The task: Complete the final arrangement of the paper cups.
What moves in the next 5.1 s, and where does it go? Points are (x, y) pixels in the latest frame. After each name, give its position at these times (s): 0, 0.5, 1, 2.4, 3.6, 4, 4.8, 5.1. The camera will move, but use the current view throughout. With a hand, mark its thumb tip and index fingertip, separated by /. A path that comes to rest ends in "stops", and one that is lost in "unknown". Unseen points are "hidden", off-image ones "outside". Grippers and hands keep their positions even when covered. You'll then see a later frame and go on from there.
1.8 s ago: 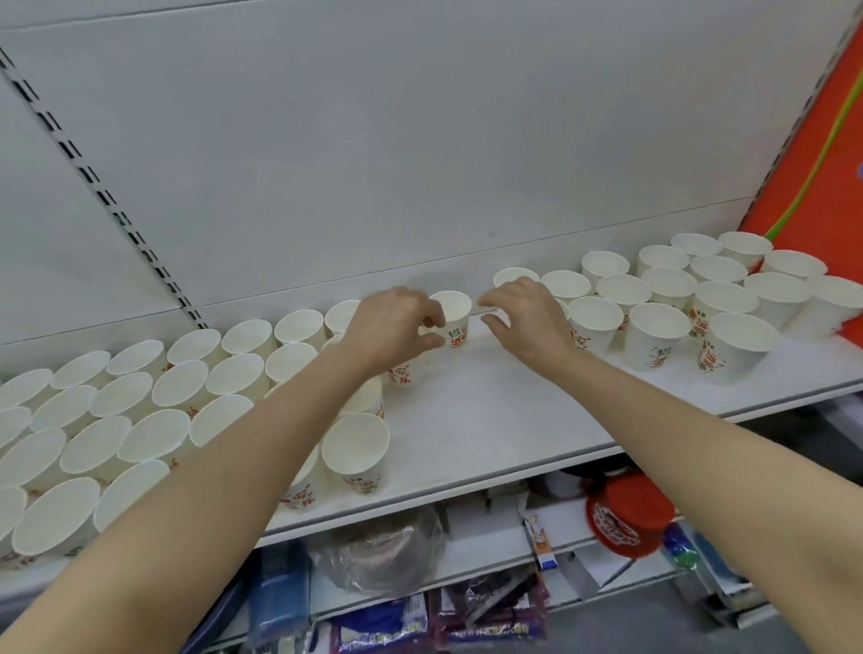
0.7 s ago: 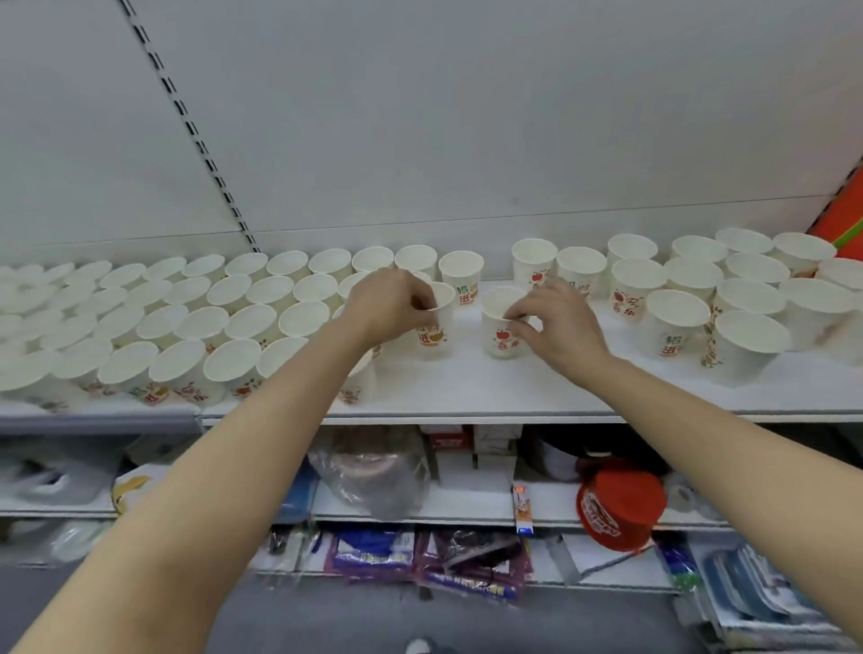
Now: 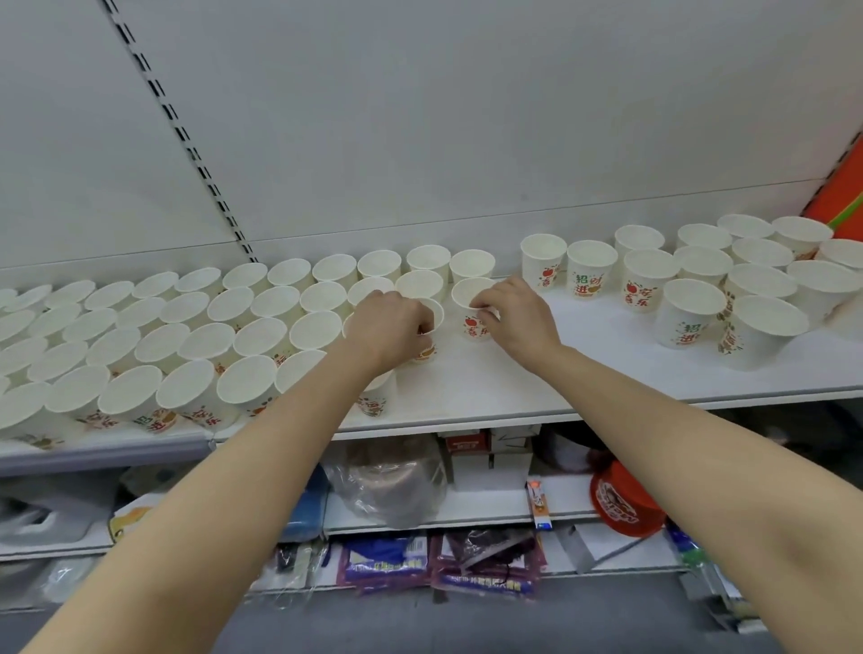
white printed paper cup: (542, 259) (542, 259) (547, 260) (507, 254) stops
white printed paper cup: (591, 267) (591, 267) (587, 267) (560, 253) stops
white printed paper cup: (689, 312) (689, 312) (689, 312) (667, 311) (501, 346) (583, 323) (566, 287) (579, 290)
white printed paper cup: (760, 330) (760, 330) (760, 330) (754, 327) (520, 286) (528, 273) (536, 286) (527, 294)
left hand: (425, 326)/(420, 327) (481, 293)/(478, 281) (552, 266)/(545, 251) (687, 301)/(684, 300) (505, 349)/(499, 346) (594, 316)/(591, 316) (522, 294)/(517, 301) (581, 273)/(568, 250)
right hand: (483, 310)/(478, 309) (545, 314)/(546, 298) (616, 268)/(613, 254) (740, 331)/(757, 313) (533, 290)/(531, 275) (556, 340)/(582, 285) (560, 309)/(575, 267) (589, 294)/(611, 253)

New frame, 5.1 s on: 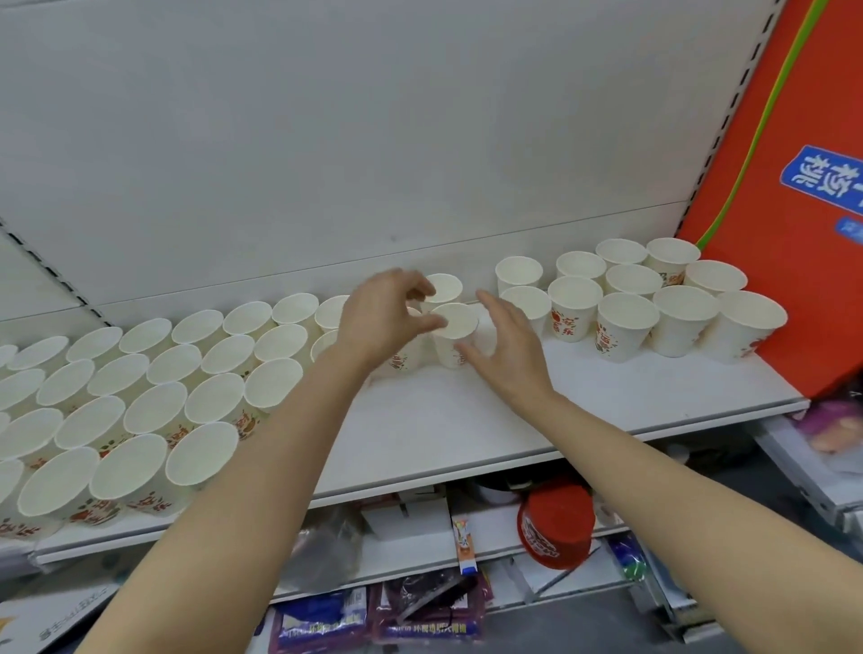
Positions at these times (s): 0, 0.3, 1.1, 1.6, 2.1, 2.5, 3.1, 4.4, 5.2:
white printed paper cup: (527, 309) (531, 317) (435, 343) (305, 448) (303, 434) (303, 434) (283, 444) (268, 443) (268, 443)
white printed paper cup: (624, 325) (612, 325) (551, 362) (379, 418) (359, 425) (361, 421) (353, 422) (335, 399) (335, 399)
left hand: (445, 319)/(432, 295) (527, 323)/(529, 301) (431, 333)/(428, 341) (309, 448)/(306, 444) (247, 410)/(253, 391) (272, 397)/(282, 382) (290, 446)/(279, 445) (331, 419)/(327, 389) (567, 309)/(569, 313)
right hand: (460, 339)/(480, 293) (586, 312)/(589, 294) (545, 354)/(547, 349) (374, 421)/(376, 416) (346, 441)/(353, 418) (357, 440)/(352, 426) (359, 430)/(352, 428) (376, 400)/(383, 381) (707, 333)/(709, 309)

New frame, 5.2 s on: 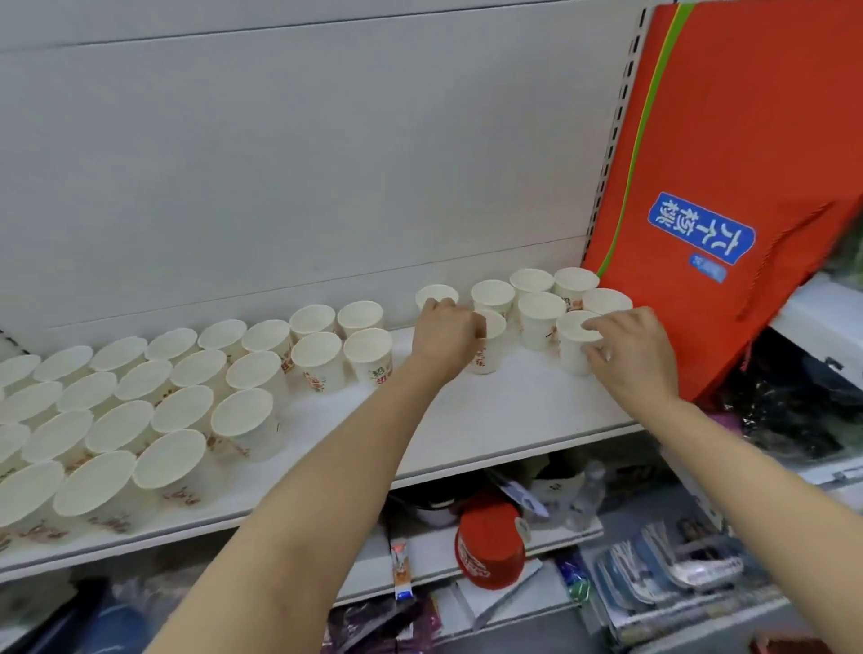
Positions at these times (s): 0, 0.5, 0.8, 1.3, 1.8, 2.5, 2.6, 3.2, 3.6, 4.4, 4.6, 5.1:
white printed paper cup: (487, 340) (370, 396) (323, 405) (318, 400) (314, 401) (303, 391) stops
white printed paper cup: (578, 341) (542, 344) (413, 399) (362, 397) (356, 401) (365, 389) stops
white printed paper cup: (436, 297) (436, 297) (436, 297) (436, 297) (436, 297) (436, 297) (436, 297) (444, 311) (422, 294) (249, 468) (252, 472) (246, 466)
white printed paper cup: (541, 318) (541, 318) (541, 318) (541, 318) (541, 318) (541, 318) (541, 318) (527, 315) (497, 337) (312, 458) (304, 459) (304, 449)
left hand: (472, 333)/(476, 336) (364, 388)/(360, 387) (321, 394)/(317, 398) (303, 408)/(311, 390) (302, 396)/(307, 395) (368, 351)/(368, 340) (394, 337)/(395, 328) (436, 308)/(434, 307) (418, 294)/(418, 290) (250, 470)/(248, 467) (252, 473)/(249, 471) (235, 480)/(232, 471)
right hand: (592, 353)/(592, 331) (549, 348)/(549, 349) (422, 403)/(425, 400) (383, 404)/(376, 401) (347, 405)/(361, 403) (428, 382)/(430, 368) (463, 371)/(463, 361) (529, 334)/(536, 318) (498, 333)/(498, 330) (317, 455)/(311, 448) (308, 460)/(305, 452) (332, 460)/(324, 446)

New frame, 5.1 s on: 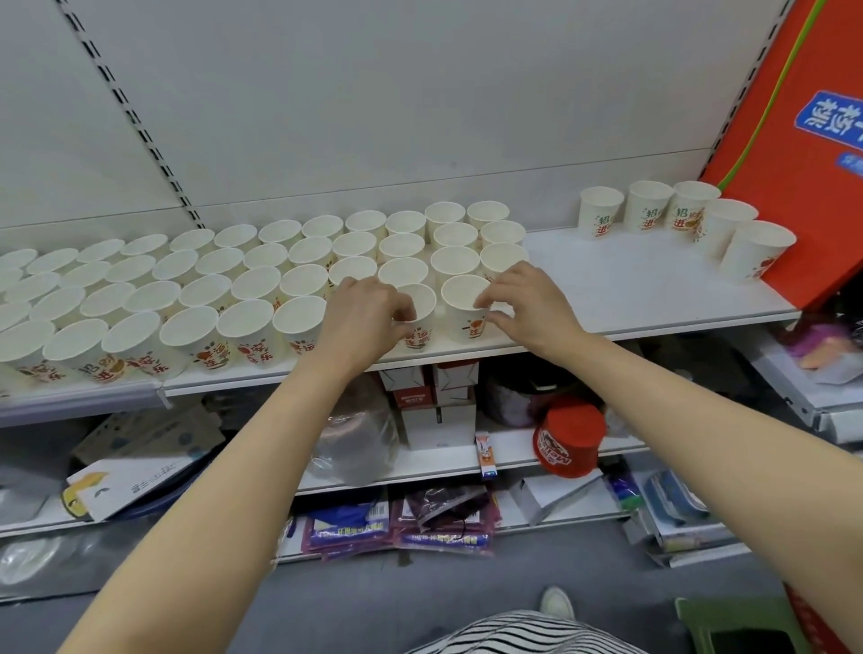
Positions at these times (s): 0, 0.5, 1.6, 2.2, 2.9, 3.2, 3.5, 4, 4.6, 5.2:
white printed paper cup: (599, 212) (599, 212) (599, 212) (585, 205) (552, 212) (554, 211) (555, 210) (558, 207) stops
white printed paper cup: (647, 205) (647, 205) (647, 205) (646, 204) (591, 215) (592, 212) (585, 209) (600, 203) stops
white printed paper cup: (755, 251) (755, 251) (755, 251) (755, 251) (755, 251) (755, 251) (755, 251) (755, 251) (742, 254) (669, 254)
left hand: (415, 321)/(410, 316) (422, 320)/(413, 310) (608, 215)/(602, 205) (583, 201)/(578, 199) (540, 214)/(542, 211) (540, 212)/(538, 212) (540, 212)/(540, 211) (577, 208)/(589, 189) (748, 263)/(736, 250) (704, 234)/(678, 232)
right hand: (487, 318)/(482, 305) (476, 313)/(478, 300) (686, 239)/(688, 231) (668, 198)/(663, 188) (602, 218)/(594, 210) (604, 213)/(600, 211) (589, 212)/(585, 212) (643, 207)/(645, 202) (790, 249)/(792, 248) (691, 253)/(698, 232)

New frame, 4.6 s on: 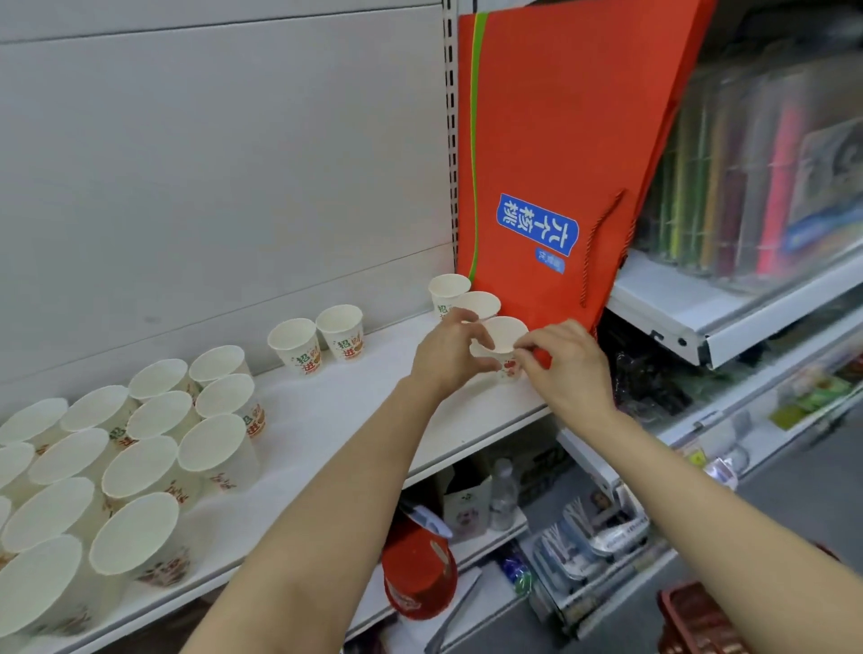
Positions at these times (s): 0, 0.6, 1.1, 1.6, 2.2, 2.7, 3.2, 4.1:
white printed paper cup: (297, 347) (297, 347) (297, 347) (297, 347) (297, 347) (301, 331) (283, 338) (272, 341)
white printed paper cup: (341, 332) (341, 332) (341, 332) (341, 332) (341, 332) (338, 320) (320, 326) (320, 326)
white printed paper cup: (502, 345) (424, 371) (300, 379) (310, 380) (306, 379) (305, 383) (289, 385) (292, 388)
white printed paper cup: (475, 306) (475, 306) (480, 313) (369, 359) (347, 363) (349, 361) (335, 363) (335, 365)
left hand: (501, 363)/(489, 349) (427, 363)/(414, 356) (308, 366)/(290, 348) (316, 390)/(301, 367) (303, 392)/(302, 382) (321, 355)/(298, 327) (312, 367)/(288, 332) (288, 391)/(284, 394)
right hand: (522, 351)/(522, 350) (425, 383)/(433, 353) (474, 331)/(474, 307) (376, 365)/(374, 365) (355, 373)/(354, 356) (344, 326)/(349, 321) (341, 328)/(348, 314) (339, 366)/(339, 365)

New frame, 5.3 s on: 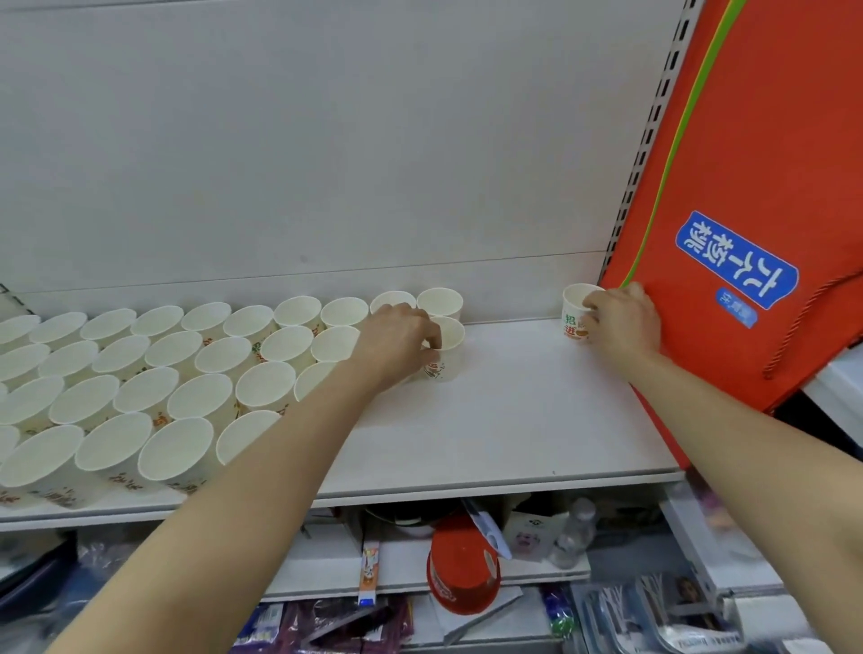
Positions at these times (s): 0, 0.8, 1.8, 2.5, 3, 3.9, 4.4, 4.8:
white printed paper cup: (245, 438) (245, 438) hidden (241, 472) (250, 459) hidden hidden (256, 471)
white printed paper cup: (445, 347) (445, 347) (445, 347) (445, 347) (445, 347) (441, 346) (439, 362) (385, 394)
white printed paper cup: (581, 310) (400, 429) (342, 464) (311, 455) (319, 439) stops
left hand: (438, 349)/(437, 343) (317, 395)/(319, 377) (325, 456)/(332, 448) (265, 461)/(265, 430) (258, 467)/(264, 448) (315, 464)/(306, 457) (315, 459)/(308, 426) (340, 379)/(345, 370)
right hand: (592, 315)/(590, 305) (411, 444)/(416, 436) (374, 454)/(370, 448) (316, 471)/(338, 450) (336, 461)/(350, 451) (447, 356)/(451, 336) (453, 373)/(454, 371) (397, 403)/(396, 397)

